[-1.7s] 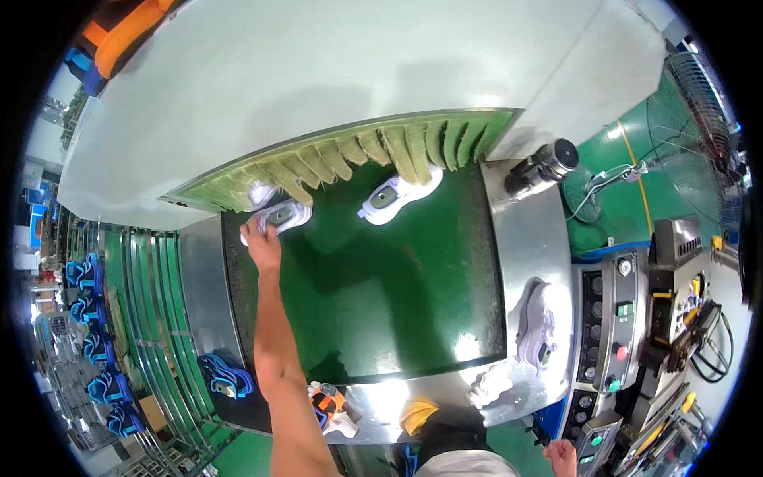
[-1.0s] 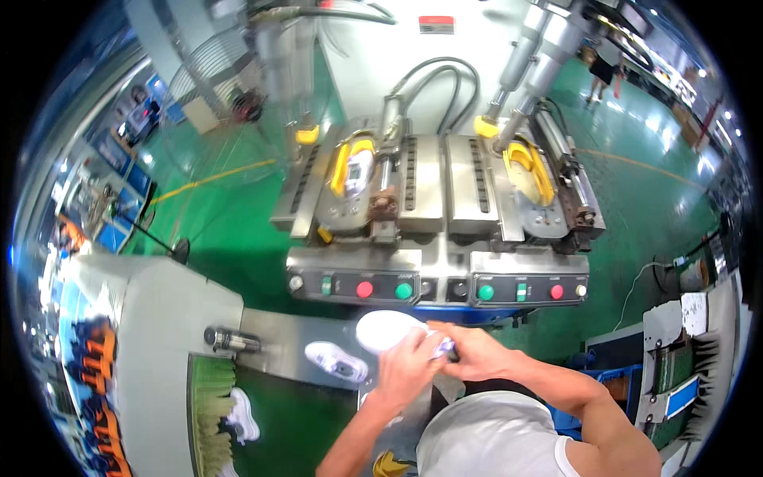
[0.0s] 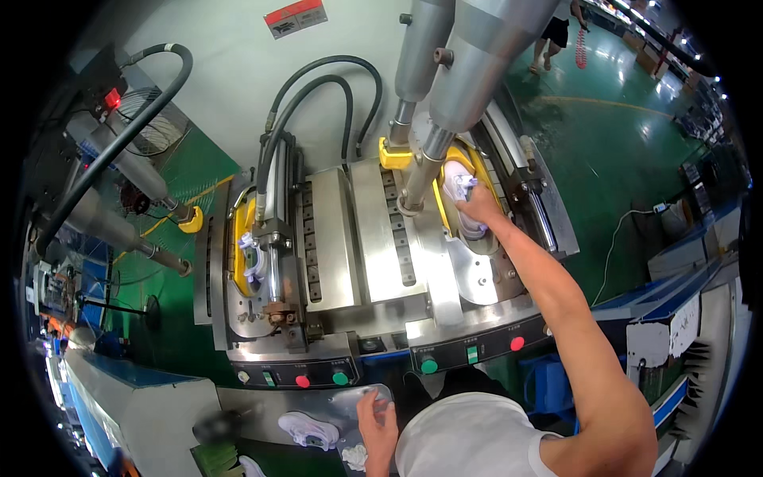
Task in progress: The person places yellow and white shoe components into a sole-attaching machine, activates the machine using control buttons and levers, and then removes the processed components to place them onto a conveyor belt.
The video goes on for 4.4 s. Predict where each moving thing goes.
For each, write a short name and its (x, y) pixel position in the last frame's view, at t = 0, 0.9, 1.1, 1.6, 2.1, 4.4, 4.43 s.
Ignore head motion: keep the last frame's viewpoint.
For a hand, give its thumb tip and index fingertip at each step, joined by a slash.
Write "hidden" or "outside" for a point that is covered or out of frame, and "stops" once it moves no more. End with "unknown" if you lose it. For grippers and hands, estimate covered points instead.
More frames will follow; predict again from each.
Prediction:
white and lavender sneaker: (463, 194) (482, 170) (463, 199) stops
left hand: (393, 407)/(378, 391) (396, 423)/(382, 417) (382, 457)/(368, 454) (363, 460)/(347, 455) (352, 445)/(341, 437) (231, 99)/(226, 44) (232, 172)/(217, 122)
right hand: (457, 203)/(474, 187) (476, 179)/(484, 164) (469, 218)/(475, 195) (411, 420)/(411, 405) (415, 368)/(413, 366) (438, 23)/(444, 7) (440, 23)/(445, 8)

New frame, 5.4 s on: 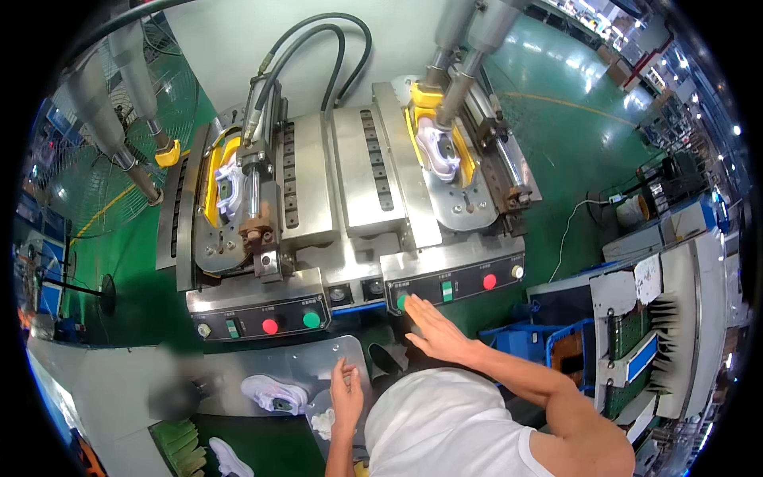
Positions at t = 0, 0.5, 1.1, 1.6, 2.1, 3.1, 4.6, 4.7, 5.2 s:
left hand: (356, 373)/(344, 359) (357, 367)/(346, 356) (365, 364)/(356, 355) (371, 362)/(365, 353) (369, 354)/(362, 346) (288, 455)/(286, 453) (334, 406)/(335, 406) (336, 407)/(337, 407) (344, 403)/(346, 404)
right hand: (411, 338)/(410, 304) (494, 358)/(497, 354) (473, 360)/(473, 360) (470, 362)/(469, 364) (465, 353)/(466, 353) (389, 370)/(388, 361) (390, 360)/(378, 336) (424, 347)/(421, 334) (476, 358)/(479, 363)

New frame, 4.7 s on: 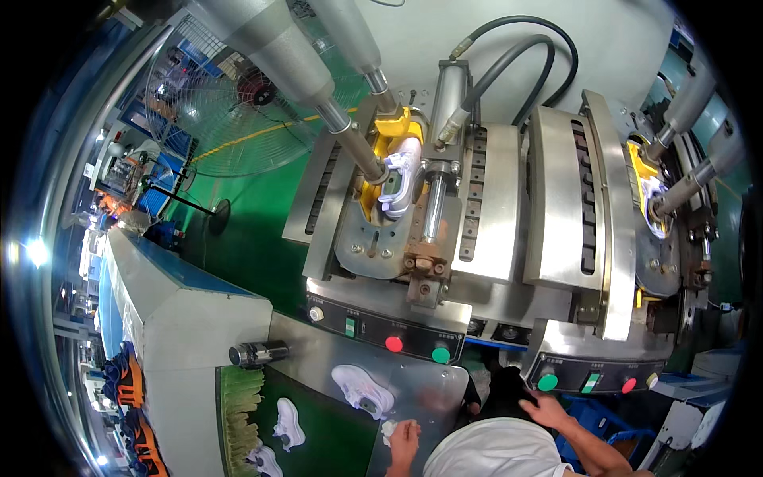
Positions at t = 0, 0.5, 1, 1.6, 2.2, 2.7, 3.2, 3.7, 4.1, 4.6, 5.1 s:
white and lavender sneaker: (653, 203) (653, 203) (653, 203) (653, 203) (653, 203) (653, 203) (653, 203) (653, 203) (653, 203) (612, 219) (567, 399)
white and lavender sneaker: (265, 460) (265, 460) (265, 460) (265, 460) (265, 460) (277, 460) outside outside (644, 410) (655, 408) (642, 226)
left hand: (414, 424)/(415, 423) (423, 423)/(424, 423) (428, 423)/(429, 420) (433, 425)/(433, 424) (370, 454)/(367, 452) (279, 466)/(272, 468) outside outside/(500, 476) (633, 298)/(630, 265) (610, 219)/(595, 199) (529, 433)/(521, 389)
right hand: (522, 407)/(525, 391) (550, 425)/(549, 430) (547, 394)/(547, 399) (547, 384)/(548, 388) (557, 368)/(565, 373) (567, 421)/(572, 423) (432, 465)/(444, 460) (479, 476)/(491, 443) (625, 437)/(634, 403) (635, 436)/(644, 411) (641, 227)/(642, 217)

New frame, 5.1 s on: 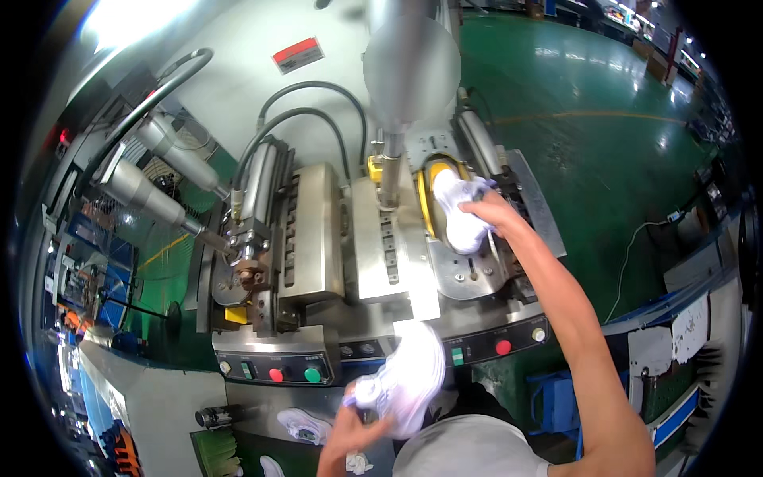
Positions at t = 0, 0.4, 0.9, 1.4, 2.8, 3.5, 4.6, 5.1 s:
white and lavender sneaker: (405, 379) (356, 429) (341, 416) stops
white and lavender sneaker: (461, 209) (470, 191) (468, 186) (468, 186) (468, 186) (468, 186) (468, 186) hidden
white and lavender sneaker: (272, 467) (272, 467) (272, 467) (283, 474) (347, 376) (338, 340) (322, 313) (280, 319)
white and lavender sneaker: (238, 252) (238, 252) (238, 252) (238, 252) (238, 252) (238, 252) (201, 310) (226, 405)
left hand: (395, 417)/(374, 381) (370, 440)/(348, 435) (346, 431)/(328, 427) outside (313, 417)/(307, 408) (247, 342)/(240, 326) (227, 334)/(200, 324) (253, 426)/(232, 421)
right hand: (465, 209)/(474, 199) (463, 201)/(467, 190) (433, 368)/(412, 340) (424, 419)/(417, 393) (365, 388)/(333, 360) (358, 361)/(337, 333) (323, 339)/(336, 310) (268, 330)/(280, 313)

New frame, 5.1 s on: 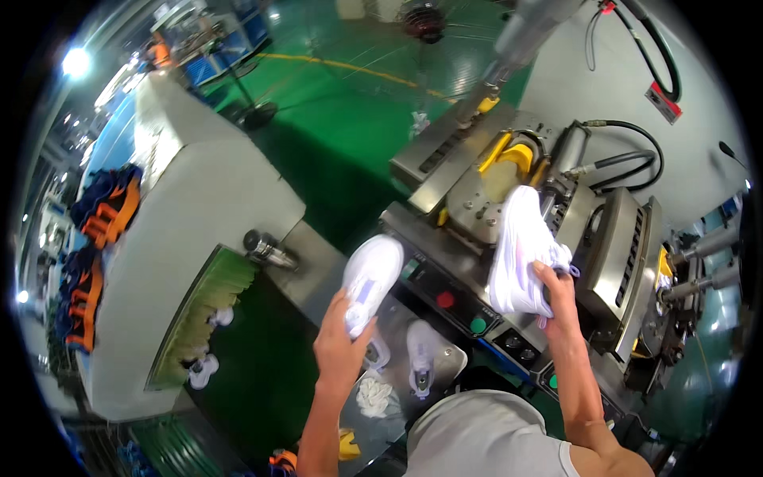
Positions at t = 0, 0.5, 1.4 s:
white and lavender sneaker: (527, 254) (502, 171) (506, 177)
white and lavender sneaker: (370, 281) (339, 371) (355, 411)
left hand: (366, 324)/(344, 300) (342, 393)/(318, 389) (365, 426)/(339, 425)
right hand: (535, 262)/(533, 249) (496, 157)/(501, 159) (493, 170)/(517, 173)

